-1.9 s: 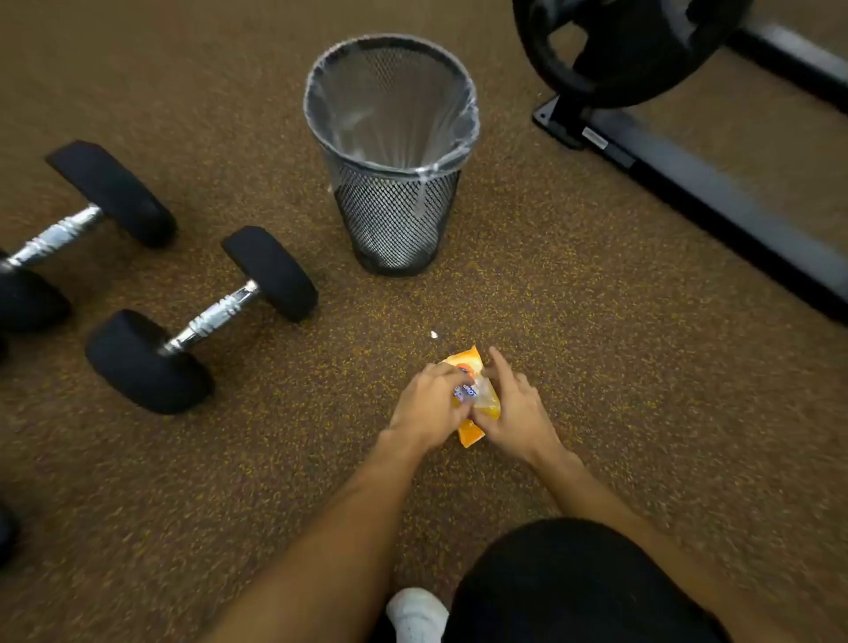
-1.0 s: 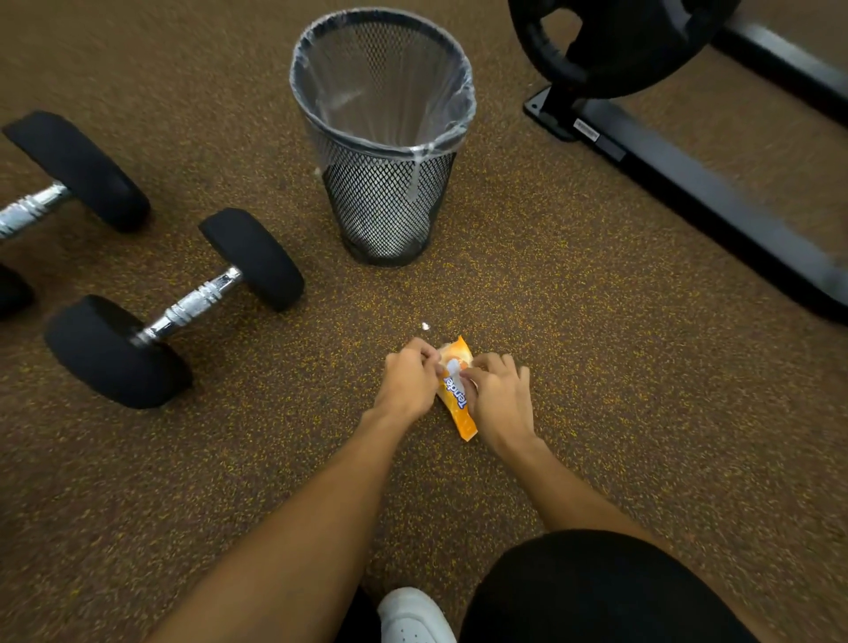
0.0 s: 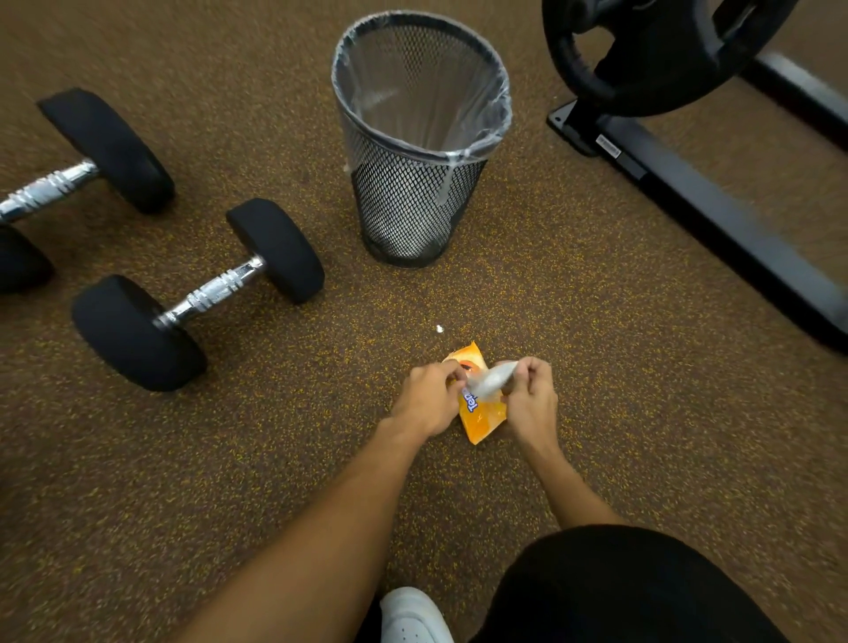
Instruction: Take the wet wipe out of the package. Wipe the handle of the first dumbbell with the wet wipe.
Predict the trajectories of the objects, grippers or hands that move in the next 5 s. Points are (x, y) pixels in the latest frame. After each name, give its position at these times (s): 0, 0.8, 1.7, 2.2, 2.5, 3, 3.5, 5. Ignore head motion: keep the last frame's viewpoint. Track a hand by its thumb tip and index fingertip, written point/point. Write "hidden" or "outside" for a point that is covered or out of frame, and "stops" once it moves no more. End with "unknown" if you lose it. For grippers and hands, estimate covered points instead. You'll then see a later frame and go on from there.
orange wet wipe package: (476, 395) (468, 373) stops
white wet wipe: (494, 379) (400, 296) (139, 261) (143, 284) (142, 297) (185, 307) (173, 310) (195, 308)
left hand: (461, 382)/(465, 384) (374, 300)/(375, 295) (124, 263)/(113, 231) (109, 280)/(108, 278) (112, 293)/(112, 294) (97, 290)/(99, 272) (90, 289)/(102, 271) (86, 291)/(101, 273)
right hand: (522, 365)/(513, 364) (408, 264)/(402, 257) (154, 267)/(146, 233) (160, 257)/(152, 262) (149, 281)/(139, 266) (185, 291)/(181, 273) (162, 296)/(162, 296) (191, 297)/(180, 287)

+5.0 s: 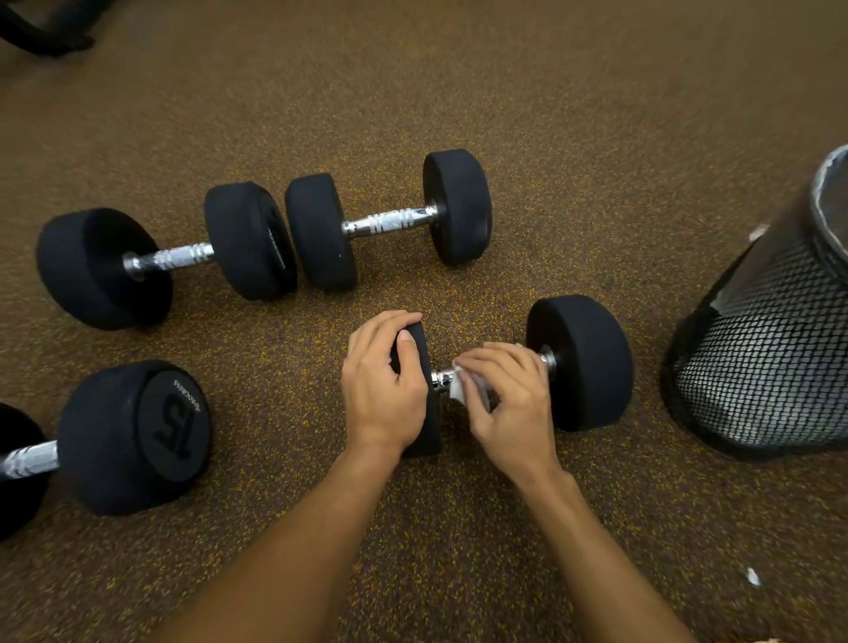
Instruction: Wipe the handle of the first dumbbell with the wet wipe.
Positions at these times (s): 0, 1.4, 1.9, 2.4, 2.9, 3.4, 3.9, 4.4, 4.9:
right hand: (468, 373)/(464, 358) (445, 381)/(436, 367) (442, 378)/(434, 363) (462, 375)/(456, 357) (462, 380)/(456, 361) (458, 376)/(454, 357) (446, 368)/(437, 358) (442, 373)/(433, 364) (443, 374)/(435, 363)

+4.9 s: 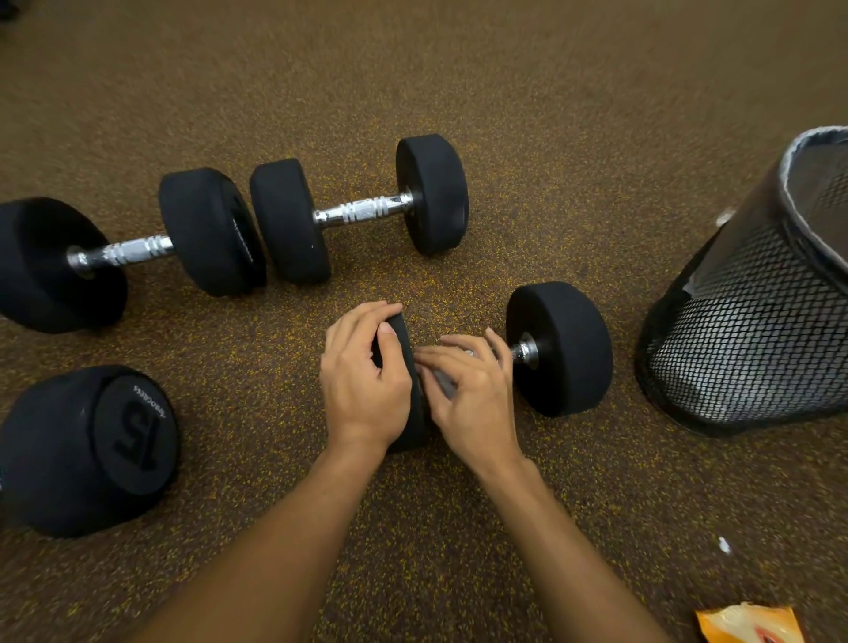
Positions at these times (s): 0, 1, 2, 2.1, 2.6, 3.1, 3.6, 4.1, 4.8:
white wet wipe: (441, 381) (445, 388) (449, 386) (445, 385) (460, 382) (457, 374) (438, 372) (451, 368) (448, 367)
right hand: (425, 368)/(417, 356) (428, 373)/(421, 362) (439, 371)/(433, 358) (434, 368)/(428, 355) (453, 368)/(450, 351) (449, 356)/(439, 350) (429, 356)/(423, 361) (444, 352)/(437, 350) (435, 352)/(426, 356)

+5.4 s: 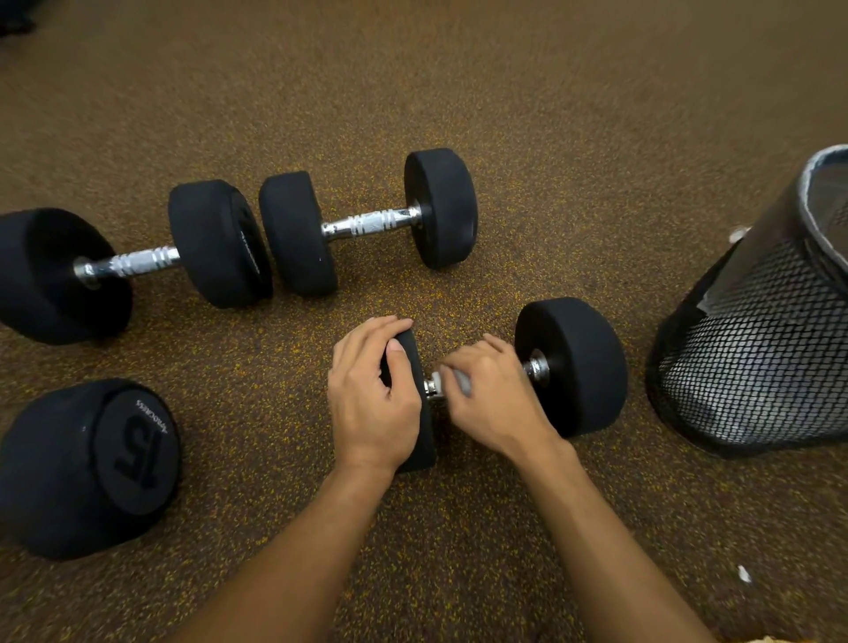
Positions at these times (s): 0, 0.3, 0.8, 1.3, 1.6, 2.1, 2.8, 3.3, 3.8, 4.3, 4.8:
right hand: (444, 367)/(435, 373) (431, 376)/(425, 375) (429, 363)/(428, 382) (428, 375)/(423, 378) (429, 369)/(421, 371) (435, 361)/(434, 380) (430, 363)/(430, 380) (433, 365)/(428, 367) (427, 361)/(424, 366) (429, 361)/(434, 381) (442, 366)/(436, 370)

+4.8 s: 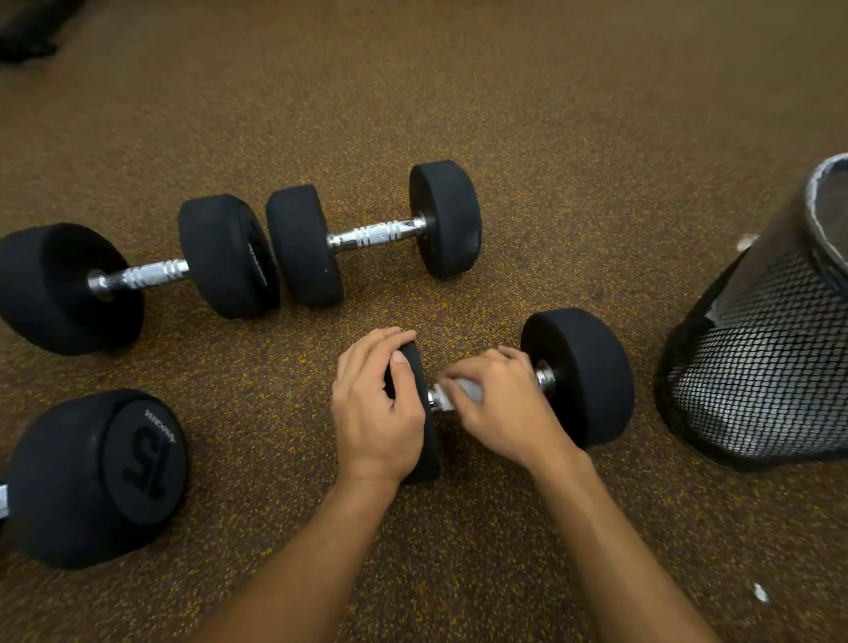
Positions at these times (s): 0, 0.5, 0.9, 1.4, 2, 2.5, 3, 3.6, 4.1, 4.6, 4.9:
white wet wipe: (458, 392) (461, 401) (453, 401) (445, 403) (446, 409) (443, 402) (468, 398) (457, 409) (475, 399) (453, 412) (466, 400)
right hand: (446, 377)/(440, 381) (460, 407)/(454, 380) (455, 403)/(453, 388) (450, 405)/(446, 395) (456, 402)/(446, 387) (449, 410)/(442, 400) (467, 406)/(463, 392) (465, 406)/(450, 382) (477, 388)/(472, 368) (446, 398)/(438, 382) (459, 385)/(452, 374)

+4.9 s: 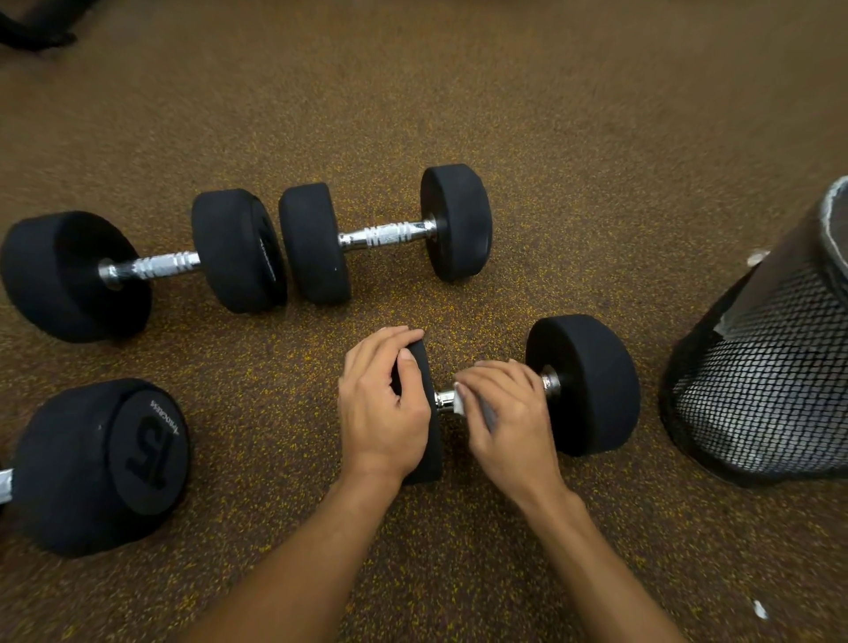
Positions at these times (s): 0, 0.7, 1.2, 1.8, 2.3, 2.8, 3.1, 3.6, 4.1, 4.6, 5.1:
white wet wipe: (472, 403) (484, 388) (475, 385) (471, 382) (492, 388) (478, 403) (473, 404) (489, 397) (470, 405) (489, 397) (473, 400)
right hand: (466, 388)/(459, 377) (483, 372)/(477, 380) (470, 368)/(464, 384) (474, 365)/(470, 388) (492, 367)/(486, 372) (480, 394)/(472, 375) (477, 396)/(470, 375) (498, 389)/(492, 368) (479, 401)/(473, 377) (500, 390)/(497, 369) (480, 403)/(478, 376)

